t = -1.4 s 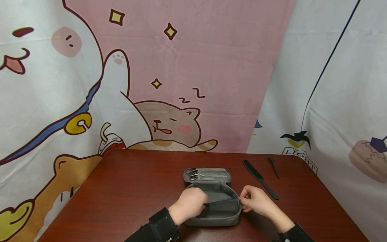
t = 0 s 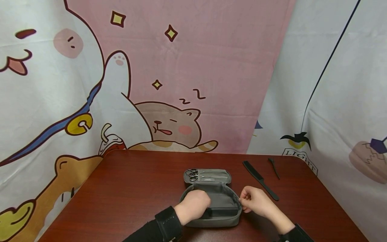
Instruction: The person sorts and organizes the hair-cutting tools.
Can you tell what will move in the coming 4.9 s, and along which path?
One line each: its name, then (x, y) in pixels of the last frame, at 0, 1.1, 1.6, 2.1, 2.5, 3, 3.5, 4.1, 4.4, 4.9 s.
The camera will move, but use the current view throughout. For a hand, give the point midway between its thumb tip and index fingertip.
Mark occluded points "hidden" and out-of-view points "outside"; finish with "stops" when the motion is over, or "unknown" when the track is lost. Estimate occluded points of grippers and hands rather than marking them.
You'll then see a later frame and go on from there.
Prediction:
black wide-handled comb: (261, 180) (261, 180) (253, 173) (253, 172) (253, 171) (250, 169) (249, 168) (249, 167) (252, 167) (251, 161)
right hand: (243, 202) (251, 182) (255, 175) (257, 175) (257, 176) (257, 175) (257, 174) (258, 173) (258, 169) (253, 156)

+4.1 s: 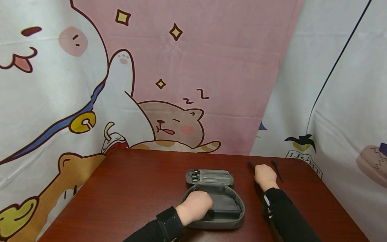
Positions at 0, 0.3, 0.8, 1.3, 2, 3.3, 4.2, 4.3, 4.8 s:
black wide-handled comb: (253, 169) (256, 169) (256, 163) (247, 157) (241, 159) (229, 175) (224, 179) (224, 177) (220, 179)
left hand: (209, 211) (209, 211) (209, 211) (208, 211) (215, 206) (225, 193) (220, 197) (219, 196) (213, 196)
right hand: (261, 175) (262, 171) (257, 157) (248, 152) (244, 156) (233, 171) (229, 168) (230, 167) (239, 175)

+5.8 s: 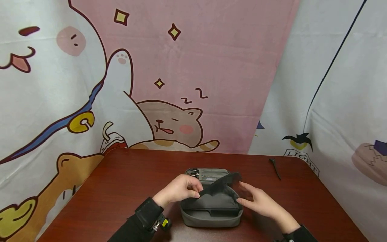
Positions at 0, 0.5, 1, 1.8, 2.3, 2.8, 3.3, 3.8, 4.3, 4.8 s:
black wide-handled comb: (213, 186) (213, 191) (213, 197) (213, 202) stops
left hand: (203, 196) (201, 198) (200, 198) (199, 200) (199, 202) (196, 200) (197, 201) (199, 201) (199, 201) (207, 197)
right hand: (241, 191) (241, 200) stops

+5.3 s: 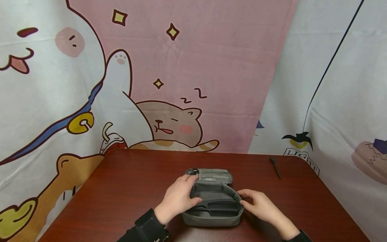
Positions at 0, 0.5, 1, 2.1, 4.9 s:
left hand: (201, 189) (192, 191) (188, 197) stops
right hand: (240, 200) (240, 199) (244, 192) (276, 171) (285, 179)

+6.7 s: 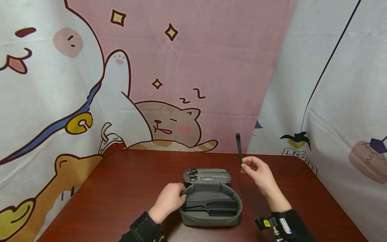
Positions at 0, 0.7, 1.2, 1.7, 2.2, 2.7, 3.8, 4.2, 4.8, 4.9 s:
black hair clip: (239, 150) (226, 153) (214, 159) (206, 164) (205, 164) (205, 165) (205, 169) stops
left hand: (187, 197) (200, 170) (208, 159) (207, 158) (206, 159) (206, 160) (207, 164) (208, 167) stops
right hand: (244, 165) (231, 169) (220, 173) (216, 178) (216, 177) (215, 177) (220, 175) (216, 176) (212, 178) (213, 177)

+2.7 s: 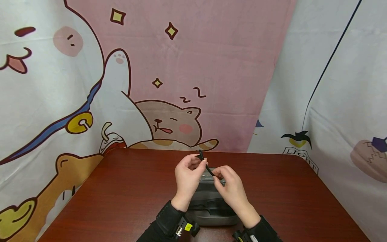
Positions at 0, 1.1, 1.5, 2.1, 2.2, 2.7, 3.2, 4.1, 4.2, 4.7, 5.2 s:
black hair clip: (206, 164) (205, 168) (207, 169) (206, 168) (207, 169) (209, 174) (208, 182) (207, 189) (207, 190) (206, 197) (206, 197)
left hand: (207, 160) (208, 163) (208, 166) (208, 167) (207, 167) (196, 170) (188, 178) (186, 194) stops
right hand: (216, 176) (221, 175) (217, 175) (213, 177) (213, 177) (217, 180) (217, 185) (216, 189) (216, 189) (212, 190) (213, 184)

